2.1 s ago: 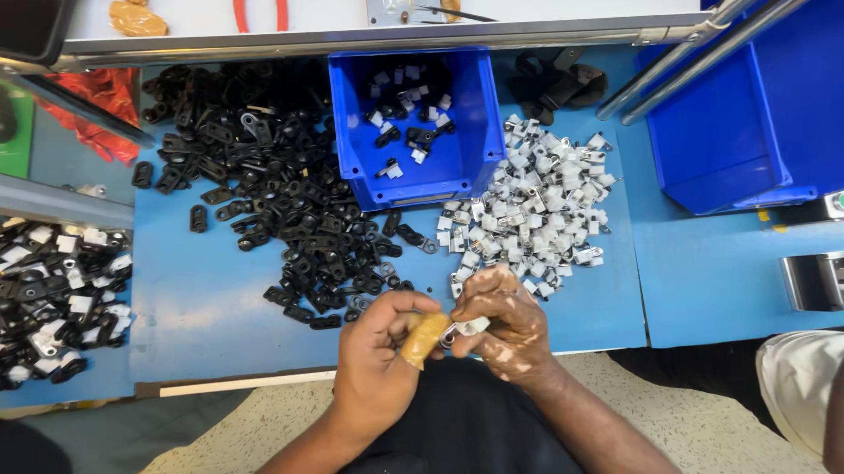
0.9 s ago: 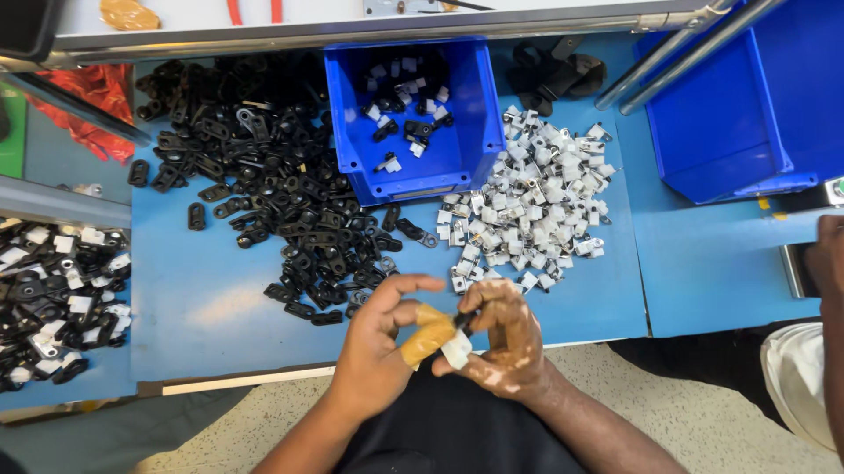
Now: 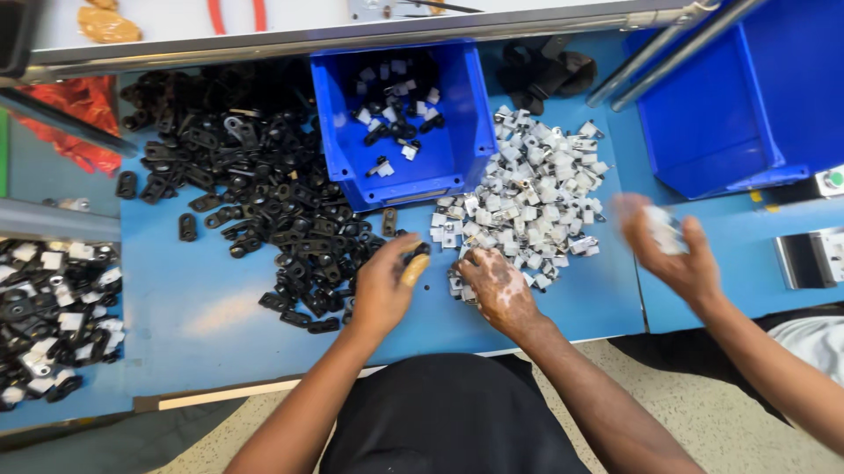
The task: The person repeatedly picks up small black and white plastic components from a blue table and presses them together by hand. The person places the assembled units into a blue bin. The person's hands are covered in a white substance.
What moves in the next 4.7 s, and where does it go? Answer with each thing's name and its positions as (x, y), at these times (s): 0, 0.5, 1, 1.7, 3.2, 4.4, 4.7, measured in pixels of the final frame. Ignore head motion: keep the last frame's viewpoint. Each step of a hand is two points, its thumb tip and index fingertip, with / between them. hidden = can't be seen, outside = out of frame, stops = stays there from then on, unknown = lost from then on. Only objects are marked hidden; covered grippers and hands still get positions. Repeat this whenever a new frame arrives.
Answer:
black plastic piece: (417, 252) (427, 286) (442, 313) (439, 333) (442, 317) (427, 344) (459, 340)
white plastic clip: hidden (479, 367) (453, 310) (439, 313) (443, 323) (444, 352) (445, 357)
left hand: (413, 270)/(412, 241) (409, 301)/(418, 280) (434, 323)/(431, 299) (432, 329)/(418, 302) (421, 328)/(415, 293) (420, 327)/(411, 301) (443, 333)/(438, 303)
right hand: (472, 282)/(458, 263) (478, 382)/(458, 364) (453, 324)/(454, 302) (439, 326)/(441, 300) (441, 341)/(452, 309) (439, 353)/(442, 330) (436, 362)/(462, 342)

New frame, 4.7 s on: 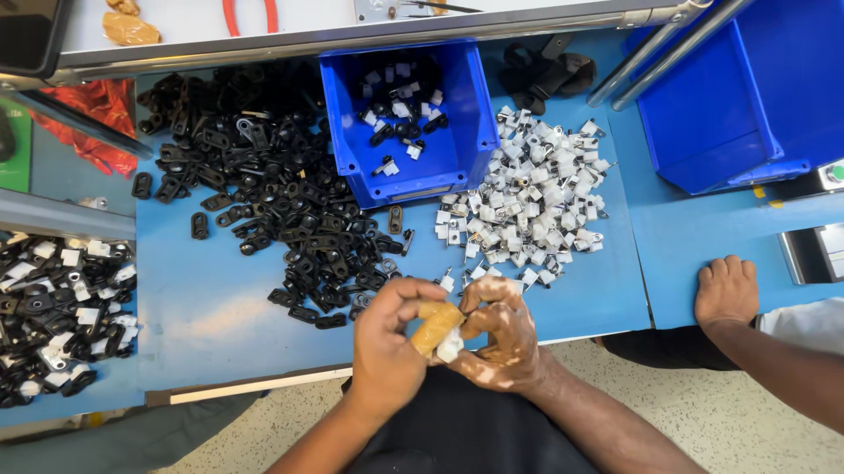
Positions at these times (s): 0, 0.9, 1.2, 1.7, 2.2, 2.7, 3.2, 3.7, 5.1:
black plastic piece: (462, 317) (454, 60) hidden hidden hidden hidden hidden hidden hidden
white plastic clip: (450, 345) (438, 58) hidden hidden hidden hidden hidden hidden hidden
black plastic piece: hidden hidden (399, 276) (424, 314) (447, 324) (439, 292) (446, 311) (448, 316) (463, 312)
white plastic clip: (446, 282) (446, 282) (445, 277) (447, 298) (448, 306) (445, 305) (458, 308) (483, 321) (461, 341)
left hand: (447, 321)/(442, 293) (416, 288)/(407, 274) (411, 279)/(409, 264) (415, 297)/(434, 294) (436, 326)/(428, 291) (426, 306)/(422, 286) (434, 314)/(424, 295) (432, 335)/(420, 300) (439, 325)/(435, 290)
right hand: (441, 351)/(466, 330) (443, 289)/(443, 244) (449, 289)/(440, 274) (450, 308)/(449, 283) (453, 315)/(449, 290) (450, 315)/(452, 290) (453, 325)/(458, 294) (448, 331)/(464, 312) (437, 381)/(477, 322)

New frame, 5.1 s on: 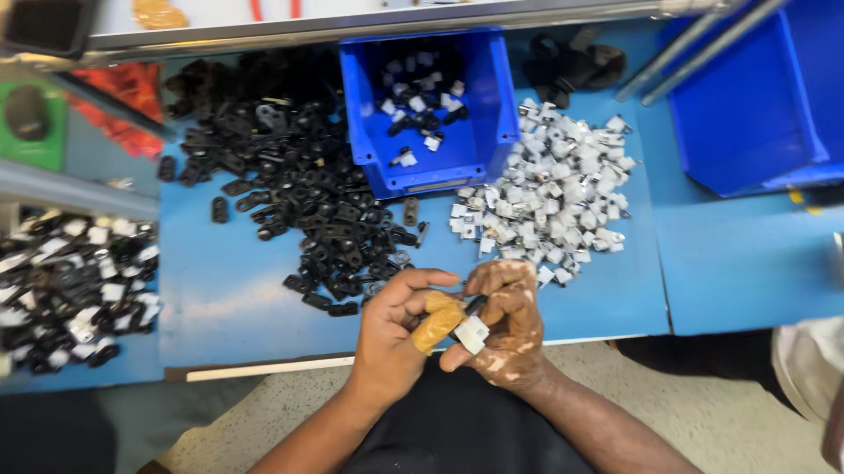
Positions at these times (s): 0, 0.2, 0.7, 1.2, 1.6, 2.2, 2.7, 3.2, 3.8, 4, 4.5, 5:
black plastic piece: (473, 305) (469, 294) (452, 269) hidden hidden hidden hidden hidden hidden hidden hidden hidden
white plastic clip: (471, 334) (470, 314) (464, 293) (392, 106) hidden hidden hidden hidden hidden hidden hidden hidden
black plastic piece: hidden hidden hidden hidden (436, 284) (446, 306) (459, 287) (458, 295) (433, 301) (421, 303) (476, 294) (510, 317)
white plastic clip: hidden hidden hidden (475, 282) (492, 268) (459, 295) (465, 299) (468, 305) (451, 310) (442, 311) (503, 309) (504, 343)
left hand: (449, 317)/(447, 281) (443, 300)/(452, 272) (441, 284)/(442, 269) (439, 240)/(433, 227) (425, 282)/(435, 266) (438, 289)/(449, 284) (451, 308)/(440, 269) (449, 309)/(445, 278) (420, 319)/(413, 286) (403, 311)/(403, 291) (467, 321)/(456, 289) (495, 317)/(488, 297)
right hand: (444, 372)/(487, 315) (438, 352)/(483, 305) (431, 314)/(448, 279) (471, 290)/(469, 264) (491, 270)/(483, 258) (470, 301)/(461, 281) (454, 316)/(475, 284) (461, 318)/(472, 294) (436, 318)/(449, 296) (426, 316)/(435, 299) (487, 324)/(488, 302) (489, 360)/(521, 332)

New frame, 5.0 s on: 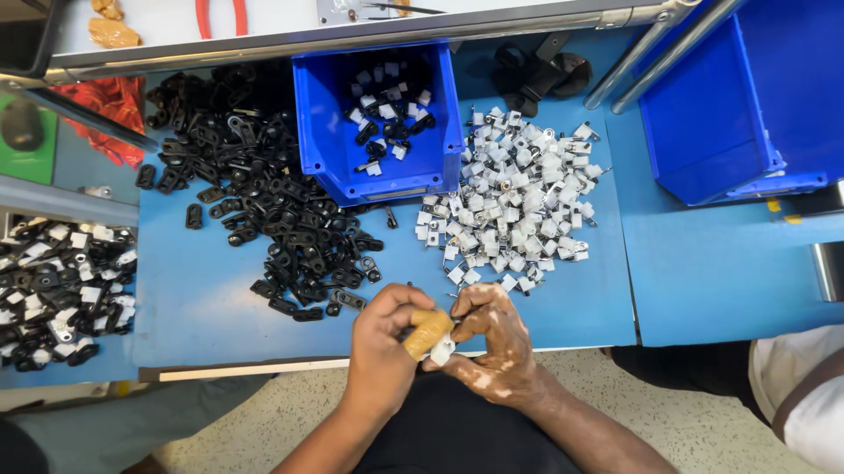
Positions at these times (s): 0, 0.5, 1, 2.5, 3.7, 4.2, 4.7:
black plastic piece: (451, 324) (394, 335) (378, 97) hidden hidden hidden hidden
white plastic clip: (442, 350) (401, 348) (383, 117) hidden hidden hidden hidden
black plastic piece: hidden hidden hidden (388, 325) (378, 319) (385, 316) (377, 292)
white plastic clip: hidden hidden hidden (406, 309) (387, 310) (413, 318) (403, 308)
left hand: (437, 324)/(432, 304) (374, 324)/(387, 299) (391, 250)/(387, 230) (372, 313)/(391, 301) (376, 312)/(370, 289) (367, 324)/(363, 291) (368, 308)/(359, 285)
right hand: (428, 366)/(458, 340) (388, 353)/(416, 337) (416, 259)/(440, 218) (413, 317)/(415, 293) (382, 319)/(390, 297) (391, 329)/(397, 303) (383, 315)/(386, 295)

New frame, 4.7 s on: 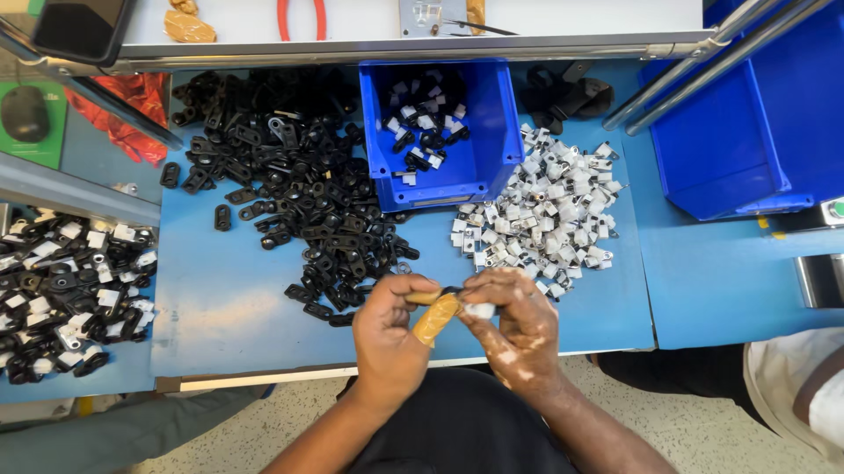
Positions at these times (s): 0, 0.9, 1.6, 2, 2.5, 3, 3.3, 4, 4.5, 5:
black plastic piece: (452, 294) (498, 318) hidden hidden hidden hidden hidden hidden hidden hidden
white plastic clip: (479, 309) (498, 337) hidden hidden hidden hidden hidden hidden hidden hidden
black plastic piece: (406, 252) (406, 252) (410, 251) (424, 278) (435, 306) (444, 333) (442, 340) (443, 295) (458, 315) (460, 324)
white plastic clip: hidden hidden hidden (496, 325) (486, 374) (465, 327) (459, 334) (455, 304) (469, 323) (488, 324)
left hand: (443, 310)/(433, 287) (471, 311)/(480, 289) (415, 282)/(409, 274) (414, 262)/(428, 260) (423, 296)/(438, 288) (441, 313)/(446, 329) (440, 326)/(448, 335) (429, 314)/(427, 281) (445, 324)/(442, 296) (439, 327)/(438, 308)
right hand: (456, 316)/(463, 297) (478, 351)/(510, 323) (496, 317)/(496, 290) (508, 346)/(491, 322) (490, 387)/(486, 362) (478, 336)/(471, 324) (475, 341)/(466, 334) (451, 316)/(459, 291) (457, 344)/(477, 314) (473, 329)/(482, 312)

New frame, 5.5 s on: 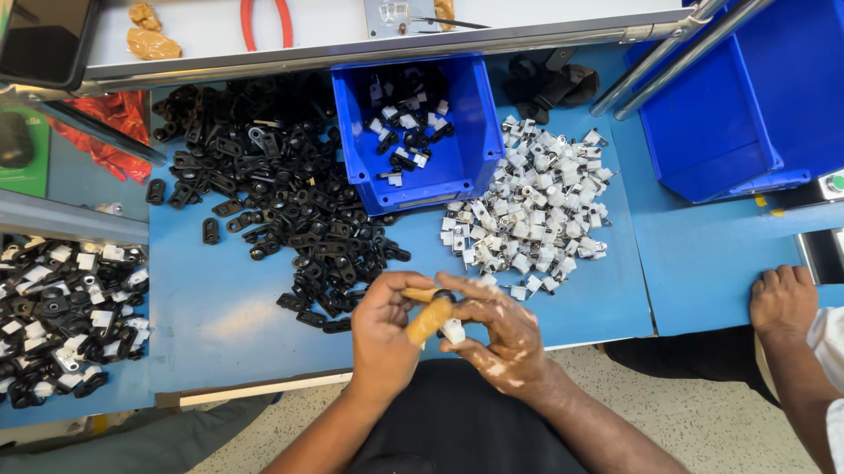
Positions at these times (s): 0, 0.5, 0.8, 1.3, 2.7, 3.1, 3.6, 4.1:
black plastic piece: (444, 303) (455, 319) (458, 322) (454, 99) hidden hidden hidden hidden
white plastic clip: (454, 330) (454, 344) (454, 346) (464, 115) hidden hidden hidden hidden
black plastic piece: (397, 253) (397, 253) (397, 253) hidden (452, 320) (434, 325) (435, 338) (434, 304)
left hand: (443, 310)/(430, 284) (434, 323)/(434, 300) (428, 326)/(427, 304) (407, 259)/(404, 248) (430, 312)/(433, 292) (421, 309)/(437, 307) (427, 319)/(434, 309) (421, 326)/(415, 282)
right hand: (440, 345)/(450, 312) (436, 366)/(468, 328) (434, 364)/(472, 326) (480, 283)/(493, 235) (454, 316)/(451, 296) (456, 322)/(453, 306) (460, 326)/(446, 306) (443, 323)/(454, 295)

